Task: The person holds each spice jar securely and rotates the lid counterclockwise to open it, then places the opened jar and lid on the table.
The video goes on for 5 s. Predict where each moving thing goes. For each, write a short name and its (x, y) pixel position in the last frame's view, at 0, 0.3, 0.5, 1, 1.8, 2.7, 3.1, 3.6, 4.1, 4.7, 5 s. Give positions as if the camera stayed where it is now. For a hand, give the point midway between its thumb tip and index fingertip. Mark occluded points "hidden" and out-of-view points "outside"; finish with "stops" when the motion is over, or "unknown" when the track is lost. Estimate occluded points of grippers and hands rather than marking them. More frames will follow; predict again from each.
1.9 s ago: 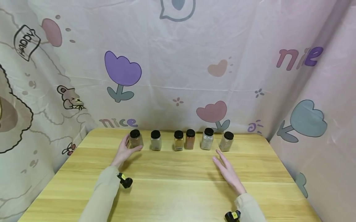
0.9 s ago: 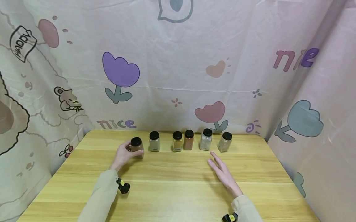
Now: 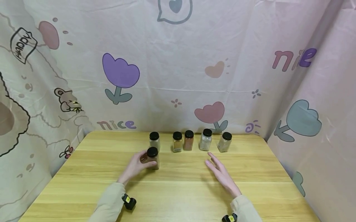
brown spice jar: (154, 160) (159, 162) (163, 163) (172, 167) (180, 170) stops
black lid with white liner: (152, 152) (158, 154) (162, 155) (172, 158) (180, 161) stops
left hand: (151, 159) (156, 162) (160, 163) (170, 167) (178, 170) stops
right hand: (205, 158) (204, 158) (203, 158) (195, 161) (178, 163) stops

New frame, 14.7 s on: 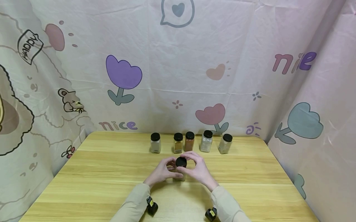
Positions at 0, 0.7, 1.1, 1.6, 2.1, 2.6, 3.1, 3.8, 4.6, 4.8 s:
brown spice jar: (181, 171) (181, 171) (181, 171) (181, 171) (180, 171) (179, 171) (179, 170) (172, 169) (156, 165) (151, 163)
black lid with white liner: (181, 162) (181, 162) (181, 162) (181, 162) (181, 161) (183, 160) (185, 160) (183, 163) (175, 170) (172, 172)
left hand: (178, 172) (178, 172) (178, 172) (178, 172) (178, 172) (177, 172) (176, 172) (169, 171) (152, 167) (147, 164)
right hand: (175, 164) (175, 164) (175, 163) (174, 164) (175, 162) (178, 160) (180, 161) (180, 163) (170, 171) (166, 173)

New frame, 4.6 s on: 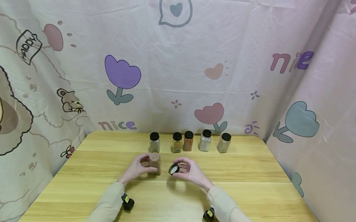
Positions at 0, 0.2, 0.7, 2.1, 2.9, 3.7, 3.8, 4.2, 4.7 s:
brown spice jar: (155, 164) (150, 162) (143, 156) (134, 142) stops
black lid with white liner: (174, 169) (171, 171) (160, 173) (148, 170) (137, 162) (131, 160) stops
left hand: (151, 166) (146, 164) (137, 156) (128, 141) (112, 145) (110, 145) (109, 143) (107, 134) (140, 139)
right hand: (169, 170) (165, 172) (155, 176) (142, 173) (131, 162) (129, 159) (132, 159) (146, 157) (167, 158)

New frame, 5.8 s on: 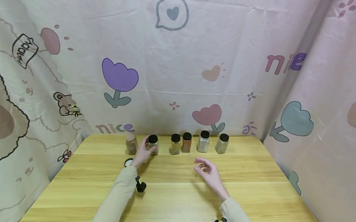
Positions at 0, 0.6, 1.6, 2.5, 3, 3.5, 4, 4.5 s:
gray spice jar with black lid: (154, 145) (157, 150) (169, 163) (178, 168) (182, 170) stops
left hand: (148, 142) (151, 149) (165, 163) (176, 168) (179, 171) stops
right hand: (192, 165) (191, 165) (189, 167) (187, 169) (184, 168) (181, 168) (177, 167) (177, 168)

